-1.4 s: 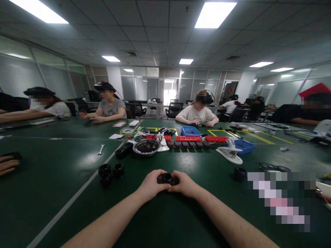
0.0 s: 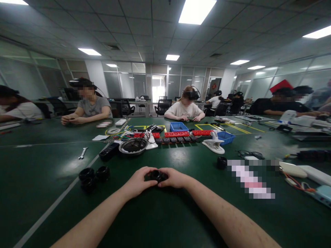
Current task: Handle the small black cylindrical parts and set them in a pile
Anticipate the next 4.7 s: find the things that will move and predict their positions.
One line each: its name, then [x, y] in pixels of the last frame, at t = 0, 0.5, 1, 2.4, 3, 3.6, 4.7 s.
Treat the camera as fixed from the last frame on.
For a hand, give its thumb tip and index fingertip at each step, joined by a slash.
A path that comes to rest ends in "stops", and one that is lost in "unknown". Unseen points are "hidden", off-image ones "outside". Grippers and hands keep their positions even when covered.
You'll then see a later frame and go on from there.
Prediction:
right hand: [159, 187]/[154, 176] [153, 185]/[156, 171] [155, 184]/[159, 177] [158, 186]/[158, 178] stops

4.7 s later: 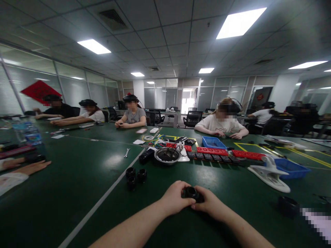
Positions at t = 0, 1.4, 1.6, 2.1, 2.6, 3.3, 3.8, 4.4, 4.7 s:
right hand: [192, 207]/[190, 196] [193, 206]/[191, 198] [191, 201]/[193, 197] [192, 203]/[190, 196] [190, 205]/[188, 186] [190, 204]/[189, 195] [192, 204]/[190, 197] stops

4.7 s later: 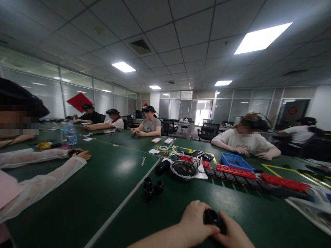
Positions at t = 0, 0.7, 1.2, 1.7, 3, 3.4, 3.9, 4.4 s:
black threaded cylindrical fitting: [211, 218] [211, 216] [216, 219] [217, 220] [218, 221] [215, 220] [214, 222] [213, 219]
black ring nut: [219, 223] [218, 222] [219, 224] [220, 227] [216, 219] [215, 218] [215, 219] [214, 214]
left hand: [220, 235]/[212, 212] [216, 230]/[212, 212] [216, 227]/[215, 212] [217, 228]/[218, 214] [218, 227]/[217, 212] [218, 228]/[216, 212] [220, 234]/[212, 206] [216, 232]/[210, 219]
right hand: [213, 230]/[213, 223] [214, 231]/[216, 224] [217, 237]/[214, 222] [216, 240]/[211, 220] [240, 243]/[241, 229] outside outside [212, 217]/[216, 213]

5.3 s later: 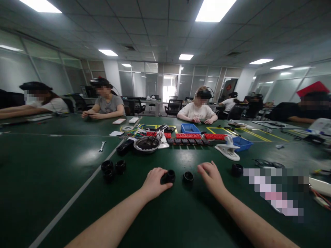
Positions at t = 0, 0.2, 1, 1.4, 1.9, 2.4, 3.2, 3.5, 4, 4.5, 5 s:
black threaded cylindrical fitting: [170, 177] [169, 177] [197, 198] [228, 174] [223, 168] stops
black ring nut: [188, 178] [188, 178] [188, 178] [188, 178] [188, 178] [187, 178] [228, 197] [245, 161] [227, 165] stops
left hand: [171, 184]/[169, 174] [171, 186]/[168, 174] [165, 182]/[167, 174] [168, 181]/[163, 168] [169, 181]/[163, 168] unknown
right hand: [195, 169]/[198, 174] [192, 176]/[201, 190] [194, 202]/[199, 196] [222, 174]/[230, 178] [222, 175]/[230, 172] [191, 171]/[197, 184] [228, 201]/[223, 190] [238, 159]/[246, 153] [224, 167]/[224, 161] [225, 168]/[223, 163] [222, 166]/[226, 158]

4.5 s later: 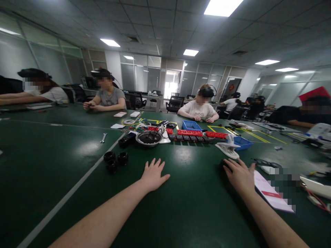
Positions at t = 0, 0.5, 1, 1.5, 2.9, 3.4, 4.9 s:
black cylindrical fitting with nut: [123, 158] [123, 158] [123, 158] [123, 158] [123, 158] [150, 161] [175, 176]
right hand: [226, 166]/[225, 160] [223, 163]/[228, 156] [226, 164]/[229, 157] [225, 163]/[227, 157] [179, 161]/[180, 169] [181, 159]/[179, 159] [176, 184]/[173, 178]

